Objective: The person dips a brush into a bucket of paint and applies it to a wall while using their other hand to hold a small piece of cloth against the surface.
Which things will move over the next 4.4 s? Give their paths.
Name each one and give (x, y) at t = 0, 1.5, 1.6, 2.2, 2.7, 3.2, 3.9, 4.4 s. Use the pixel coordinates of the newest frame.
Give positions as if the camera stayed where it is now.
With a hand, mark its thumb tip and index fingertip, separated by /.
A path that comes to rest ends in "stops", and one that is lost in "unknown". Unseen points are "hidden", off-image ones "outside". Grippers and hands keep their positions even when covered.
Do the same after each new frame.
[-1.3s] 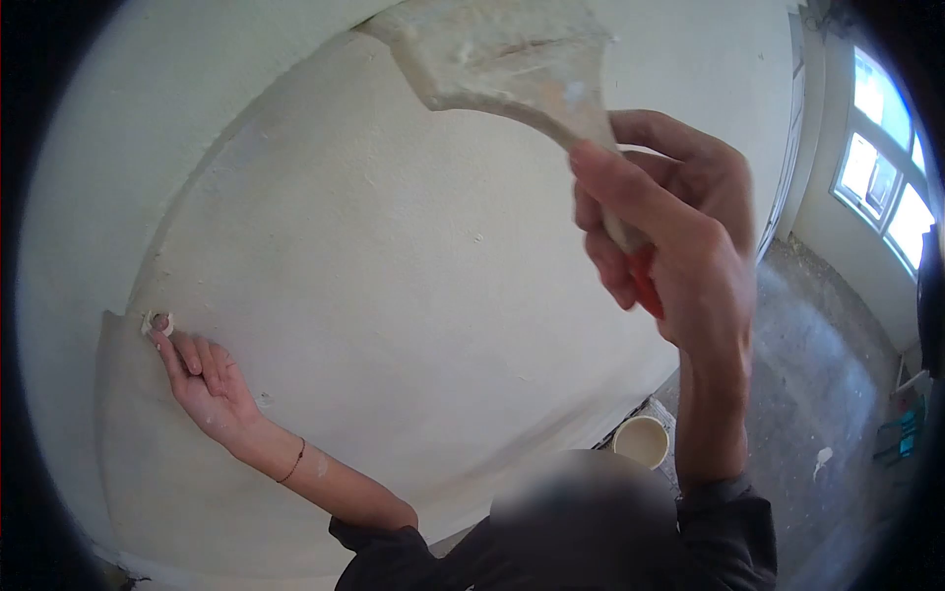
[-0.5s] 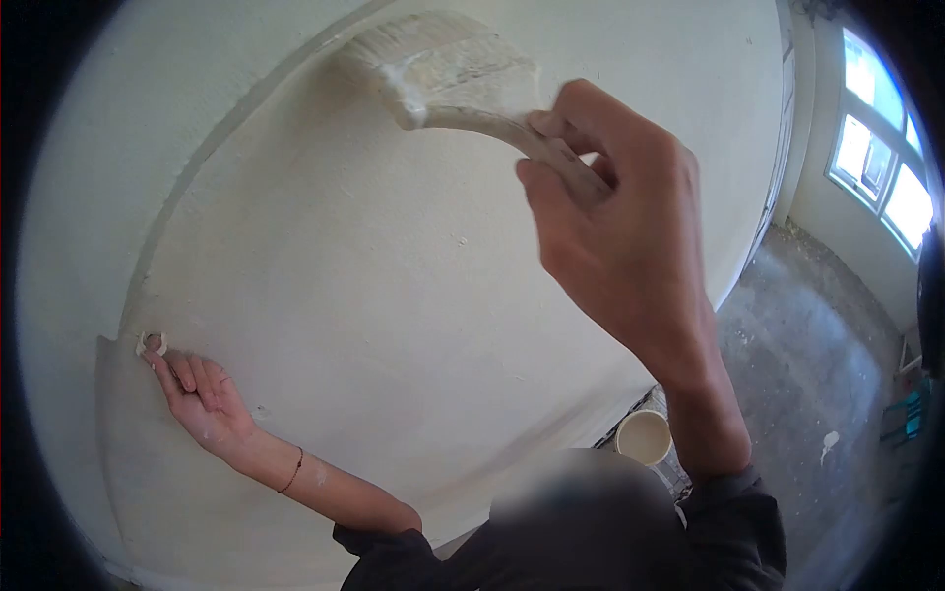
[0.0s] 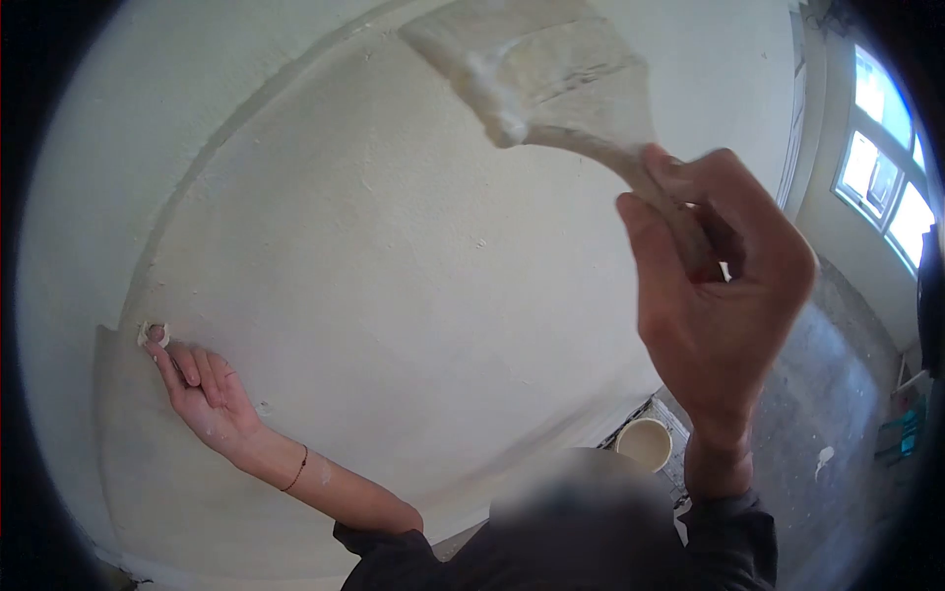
wide paintbrush with red handle tip: (573, 98) (513, 241) (473, 255) (298, 266) (287, 280) (232, 270) (239, 261) (286, 302)
right hand: (638, 191)/(651, 201) (592, 344)/(602, 276) (540, 354)/(547, 290) (330, 321)/(356, 310) (313, 329)/(347, 314) (251, 310)/(291, 296) (261, 306)/(302, 293) (315, 357)/(341, 341)

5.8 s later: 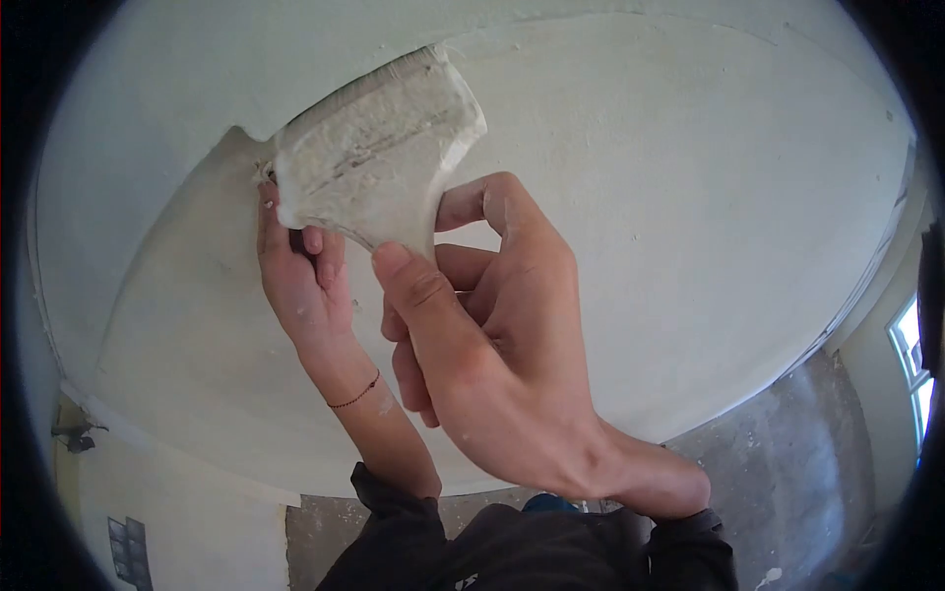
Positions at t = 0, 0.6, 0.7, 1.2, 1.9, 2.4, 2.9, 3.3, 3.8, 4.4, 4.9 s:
wide paintbrush with red handle tip: (384, 160) (438, 283) (429, 261) (413, 132) (835, 155) (794, 281) (541, 247) (434, 132) (785, 81) (836, 293) (814, 379)
left hand: (268, 198)/(294, 178) (262, 218)/(285, 179) (260, 223)/(283, 185) (261, 210)/(281, 181) (250, 202)/(270, 169) (242, 209)/(263, 171) (261, 216)/(281, 173) (247, 218)/(271, 183) (245, 201)/(266, 174) (243, 194)/(272, 165) (251, 187)/(281, 160)
right hand: (396, 246)/(430, 235) (549, 379)/(547, 322) (545, 356)/(535, 291) (535, 205)/(527, 178) (829, 218)/(800, 198) (773, 323)/(754, 301) (636, 303)/(624, 251) (544, 211)/(548, 198) (805, 164)/(789, 153) (818, 353)/(809, 336) (787, 428)/(784, 441)

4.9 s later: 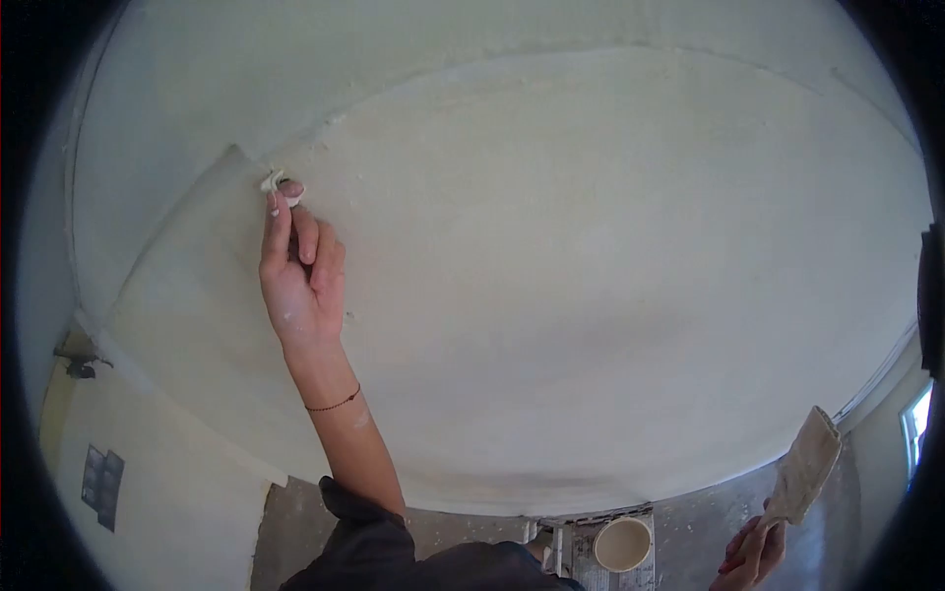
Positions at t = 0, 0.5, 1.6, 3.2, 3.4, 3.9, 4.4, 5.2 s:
wide paintbrush with red handle tip: (800, 476) (796, 460) (748, 472) (744, 529) (720, 545) (633, 561) (614, 531) (606, 531)
left hand: (269, 202)/(298, 183) (265, 199)/(292, 175) (286, 217)/(303, 194) (268, 227)/(289, 213) (271, 231)/(278, 204) (281, 204)/(292, 194) (285, 198)/(297, 190) (286, 202)/(294, 216)
right hand: (760, 521)/(754, 534) (755, 504)/(748, 515) (709, 495)/(703, 514) (710, 575)/(717, 576) (696, 585)/(702, 589) (629, 589)/(636, 590) (610, 545)/(613, 545) (609, 543)/(616, 543)

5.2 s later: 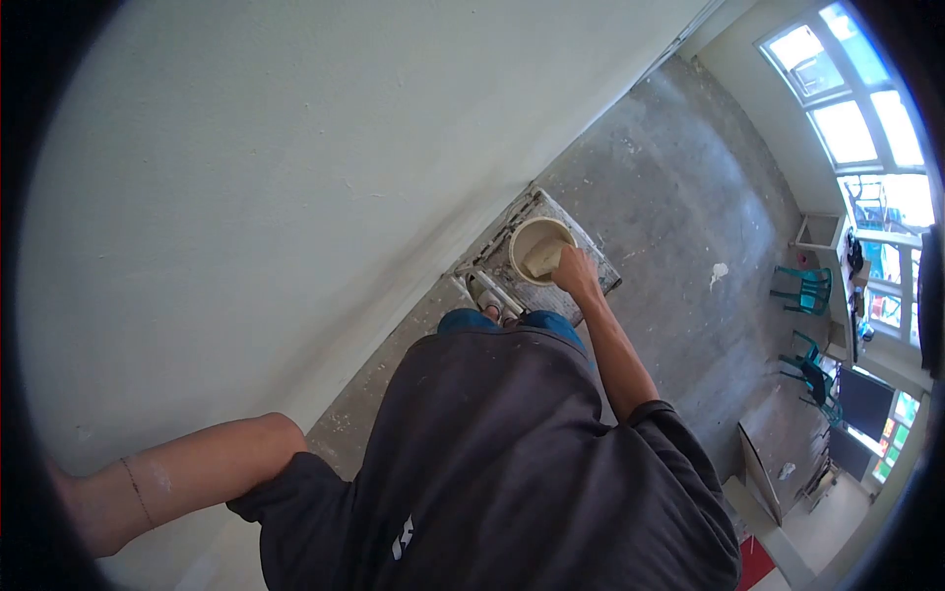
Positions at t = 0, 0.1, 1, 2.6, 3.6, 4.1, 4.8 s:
wide paintbrush with red handle tip: (545, 260) (548, 261) (577, 279) (636, 268) hidden hidden hidden
right hand: (560, 271)/(565, 264) (562, 272)/(567, 265) (589, 310)/(587, 325) (637, 339)/(628, 331) unknown

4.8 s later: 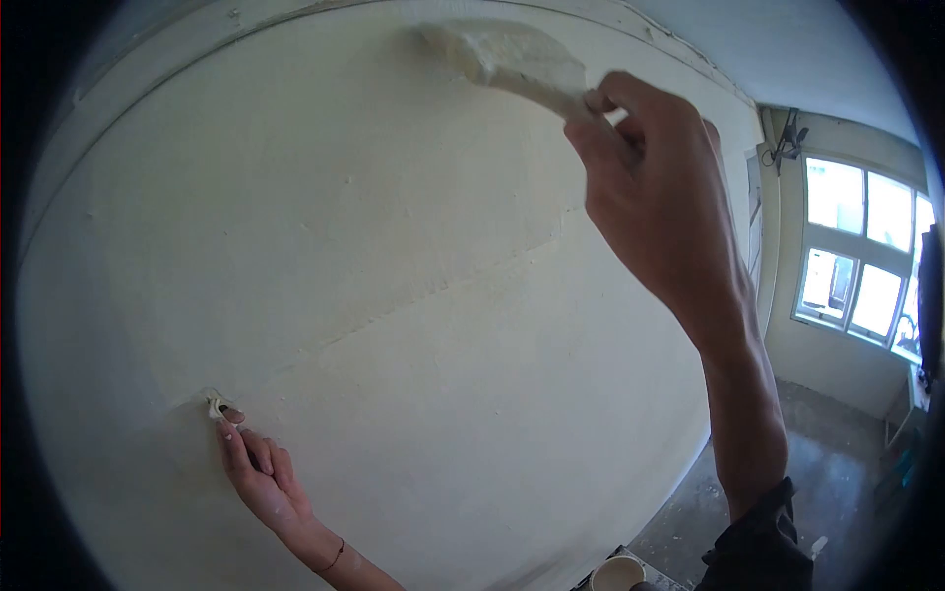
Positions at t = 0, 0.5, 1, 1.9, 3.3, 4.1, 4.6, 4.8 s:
wide paintbrush with red handle tip: (520, 68) (485, 40) (520, 167) (527, 100) (536, 69) (532, 185) (526, 120) (558, 113)
right hand: (583, 127)/(590, 130) (544, 108)/(551, 113) (578, 236)/(582, 240) (579, 172)/(582, 177) (582, 127)/(578, 133) (586, 257)/(592, 252) (580, 189)/(589, 184) (617, 189)/(624, 188)

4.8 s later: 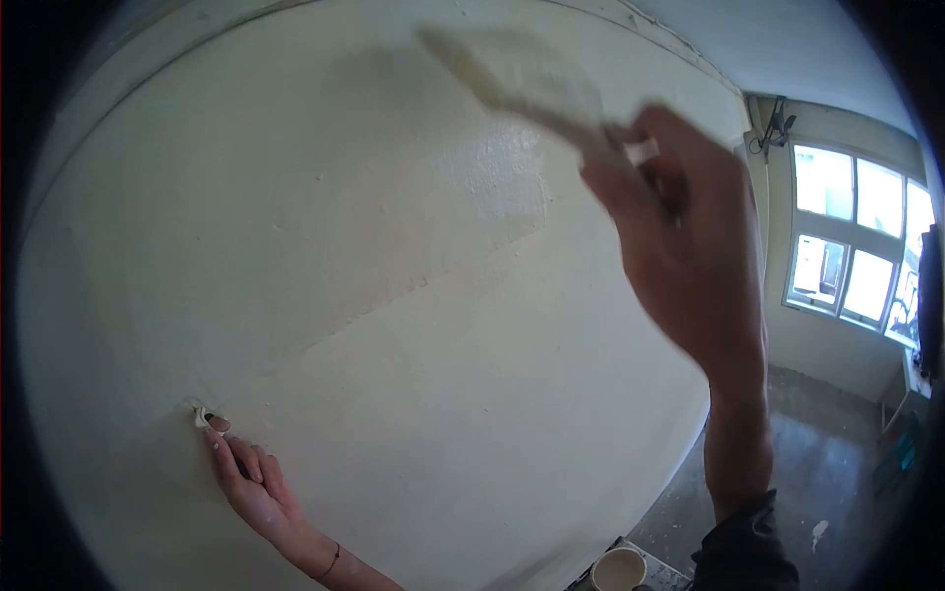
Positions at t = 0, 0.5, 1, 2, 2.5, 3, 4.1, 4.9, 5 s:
wide paintbrush with red handle tip: (532, 92) (556, 304) (566, 334) (544, 364) (645, 552) (617, 566) (626, 572) (638, 573) (639, 574)
left hand: (202, 438)/(221, 421) (206, 437)/(219, 416) (207, 438)/(219, 412) (207, 441)/(215, 415) (203, 417)/(217, 428) (231, 422)/(240, 435) (231, 427)/(236, 447) (230, 428)/(232, 436) (238, 429)/(240, 437)
right hand: (598, 170)/(606, 169) (619, 375)/(629, 363) (618, 401)/(627, 383) (591, 431)/(601, 402) (671, 560)/(668, 558) (628, 575)/(627, 572) (643, 587)/(648, 584) (647, 586)/outside (648, 590)/outside

